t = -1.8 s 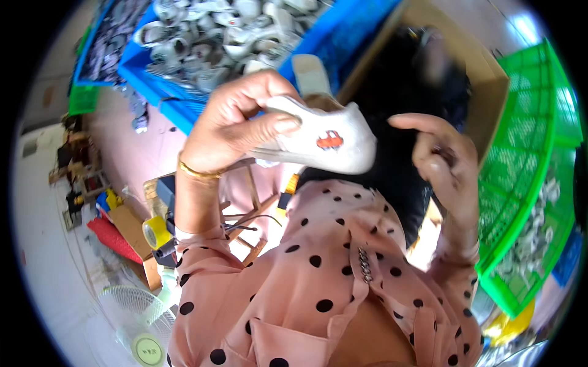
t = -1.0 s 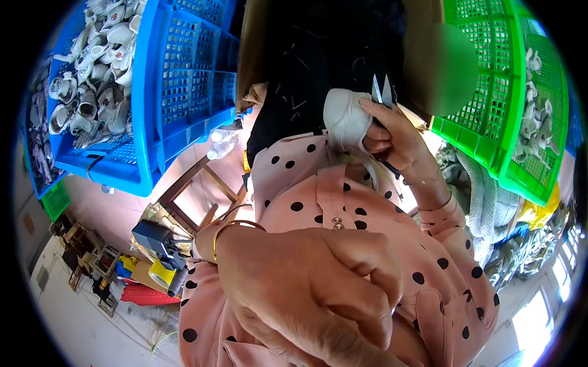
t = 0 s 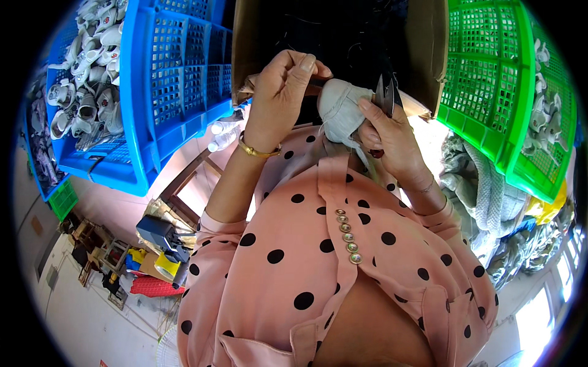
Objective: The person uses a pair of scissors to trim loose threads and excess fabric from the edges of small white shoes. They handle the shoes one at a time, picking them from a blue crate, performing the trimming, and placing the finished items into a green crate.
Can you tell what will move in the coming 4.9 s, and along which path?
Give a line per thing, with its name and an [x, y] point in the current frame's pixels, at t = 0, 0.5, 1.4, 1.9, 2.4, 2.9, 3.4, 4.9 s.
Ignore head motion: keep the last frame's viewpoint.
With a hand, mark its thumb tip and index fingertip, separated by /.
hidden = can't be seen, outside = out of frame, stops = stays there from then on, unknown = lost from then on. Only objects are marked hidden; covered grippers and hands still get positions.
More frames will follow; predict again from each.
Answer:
small white shoe with cartoon print: [345, 112] [342, 104] [343, 113] [368, 125] [374, 114] [369, 112] [362, 116] [358, 116]
small metal thread scissors: [386, 99] [379, 97] [366, 88] [379, 87] [404, 82] [404, 84] [390, 91] [392, 88]
left hand: [315, 64]/[320, 70] [330, 93]/[327, 87] [329, 75]/[323, 72] [330, 69]/[331, 71] [356, 114]/[360, 96] [349, 99]/[349, 96] [338, 77]/[343, 84] [347, 98]/[346, 97]
right hand: [364, 101]/[361, 118] [355, 96]/[353, 111] [353, 97]/[379, 97] [360, 106]/[376, 81] [385, 91]/[385, 82] [383, 93]/[384, 79] [369, 99]/[375, 83] [371, 100]/[378, 83]

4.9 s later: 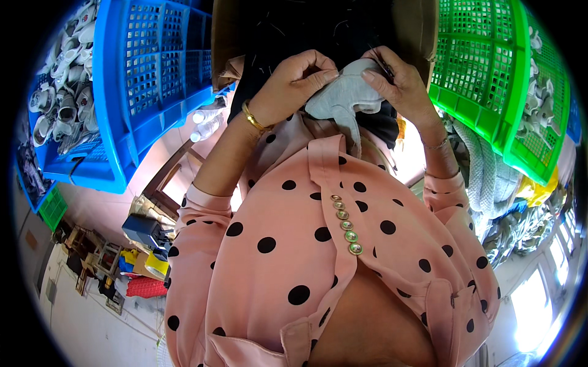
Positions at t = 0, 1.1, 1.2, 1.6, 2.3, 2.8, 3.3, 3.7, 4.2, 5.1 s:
small white shoe with cartoon print: [347, 94] [350, 96] [352, 98] [355, 112] [354, 127] [342, 118] [347, 112] [336, 102] [330, 132] [338, 79]
small metal thread scissors: [383, 64] [387, 71] [388, 73] [398, 94] [383, 100] [377, 88] [389, 71] [372, 134] [403, 101] [377, 17]
left hand: [335, 75]/[333, 74] [325, 61]/[328, 61] [331, 59]/[337, 56] [357, 88]/[337, 102] [366, 85]/[349, 102] [348, 66]/[350, 65] [329, 123]/[340, 108] [331, 121]/[343, 118] [335, 129]/[350, 102] [330, 27]/[342, 10]
right hand: [361, 76]/[367, 59] [366, 79]/[374, 63] [368, 79]/[377, 64] [375, 96]/[388, 80] [378, 108]/[400, 108] [366, 95]/[388, 96] [375, 76]/[385, 80] [353, 157]/[346, 134] [381, 117]/[380, 109] [354, 36]/[416, 43]

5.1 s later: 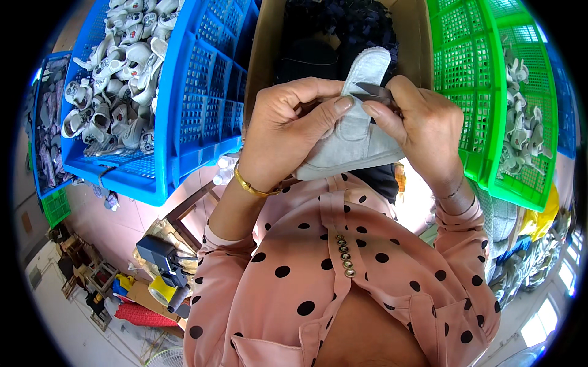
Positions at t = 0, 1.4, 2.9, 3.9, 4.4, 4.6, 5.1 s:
small white shoe with cartoon print: [351, 138] [368, 134] [377, 104] [372, 136] [373, 141] stops
small metal thread scissors: [377, 94] [407, 59] [414, 41] [442, 49] [400, 81] stops
left hand: [348, 104]/[355, 91] [369, 94]/[369, 91] [377, 99]/[364, 82] [389, 104]/[381, 96] [378, 95]/[380, 87] [380, 100]/[381, 89] [381, 99]/[383, 88]
right hand: [362, 108]/[402, 110] [383, 60]/[377, 87] [388, 50]/[394, 72] [424, 46]/[409, 42] [391, 95]/[429, 92] [390, 96]/[429, 94] [390, 98]/[431, 98]

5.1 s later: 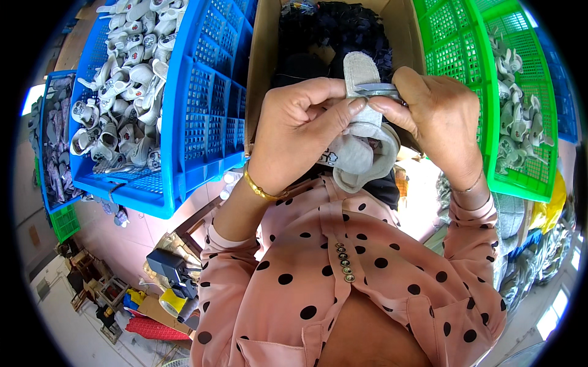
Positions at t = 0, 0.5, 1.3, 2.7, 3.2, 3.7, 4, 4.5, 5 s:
small white shoe with cartoon print: [360, 149] [360, 156] [372, 124] [344, 182] [340, 210] [344, 210] [344, 211] [345, 207] [352, 207]
small metal thread scissors: [380, 90] [380, 96] [425, 59] [384, 139] [357, 170] [356, 172] [356, 173] [373, 154] [367, 156]
left hand: [362, 107]/[364, 96] [363, 114]/[368, 104] [324, 67]/[320, 40] [344, 138]/[344, 140] [329, 169]/[334, 170] [331, 168]/[332, 176] [332, 168]/[336, 172] [338, 163]/[343, 170] [338, 182]/[335, 167]
right hand: [373, 105]/[413, 100] [372, 106]/[409, 106] [403, 73]/[397, 85] [354, 147]/[371, 149] [353, 184]/[380, 172] [354, 183]/[382, 170] [353, 184]/[382, 171] [360, 171]/[371, 159] [350, 175]/[347, 169]

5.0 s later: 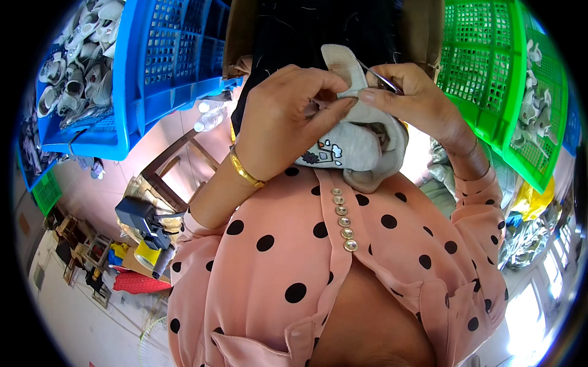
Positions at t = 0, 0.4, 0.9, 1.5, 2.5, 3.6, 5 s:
small white shoe with cartoon print: [356, 139] [349, 136] [342, 130] [332, 113] [348, 88] [346, 107] [347, 107]
small metal thread scissors: [382, 80] [382, 74] [405, 76] [421, 61] [380, 80] [385, 133] [371, 76]
left hand: [342, 106]/[340, 85] [257, 45]/[251, 31] [334, 95]/[334, 94] [307, 69]/[309, 75] [346, 119]/[346, 99] [353, 85]/[350, 79] [348, 86]/[347, 79]
right hand: [360, 98]/[353, 93] [364, 92]/[356, 89] [372, 79]/[377, 74] [395, 60]/[400, 59] [376, 88]/[384, 84] [396, 121]/[377, 141] [399, 86]/[397, 87]

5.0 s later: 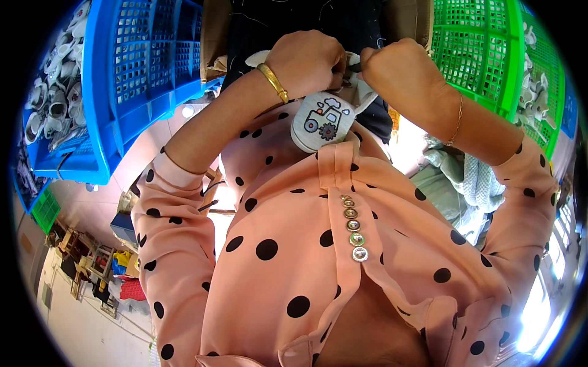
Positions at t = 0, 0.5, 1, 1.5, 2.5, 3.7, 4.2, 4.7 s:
small white shoe with cartoon print: [333, 103] [332, 103] [330, 100] [332, 106] [337, 106] [332, 61] [335, 74] [316, 138]
small metal thread scissors: [356, 67] [355, 69] [363, 78] [365, 77] [359, 70] [387, 61] [378, 42] [349, 69]
left hand: [332, 80]/[331, 73] [333, 80]/[333, 74] [299, 14]/[297, 15] [336, 82]/[337, 76] [336, 82]/[334, 76] [299, 50]/[300, 11] [305, 49]/[309, 25] [295, 94]/[303, 88]
right hand: [387, 76]/[386, 78] [384, 75]/[382, 78] [383, 86]/[395, 78] [381, 88]/[399, 81] [388, 75]/[391, 70] [362, 64]/[380, 54] [357, 50]/[360, 46] [327, 89]/[321, 85]

